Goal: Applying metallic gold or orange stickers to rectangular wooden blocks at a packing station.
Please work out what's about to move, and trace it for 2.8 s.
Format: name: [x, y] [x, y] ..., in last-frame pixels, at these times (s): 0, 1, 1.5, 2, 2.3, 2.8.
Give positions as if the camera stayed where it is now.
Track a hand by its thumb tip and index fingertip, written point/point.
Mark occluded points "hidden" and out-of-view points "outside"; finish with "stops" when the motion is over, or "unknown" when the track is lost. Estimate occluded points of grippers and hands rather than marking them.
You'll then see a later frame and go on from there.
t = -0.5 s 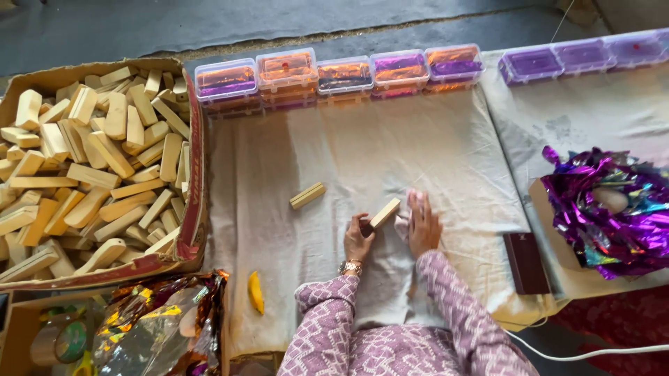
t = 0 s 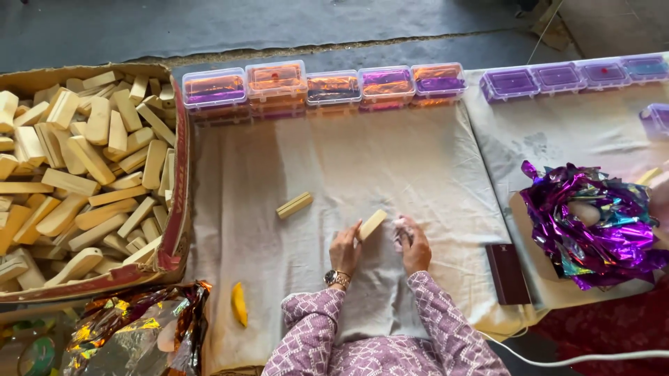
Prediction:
small pale pink cloth: [400, 232] [381, 226] [400, 218] [384, 219] [369, 232] [385, 220]
left hand: [359, 240]/[359, 219] [359, 242]/[359, 224] [367, 240]/[365, 225] [369, 244]/[363, 232] stops
right hand: [395, 236]/[399, 219] [378, 238]/[376, 222] [398, 227]/[402, 210] [381, 229]/[382, 216] [372, 243]/[372, 228] [385, 232]/[386, 216]

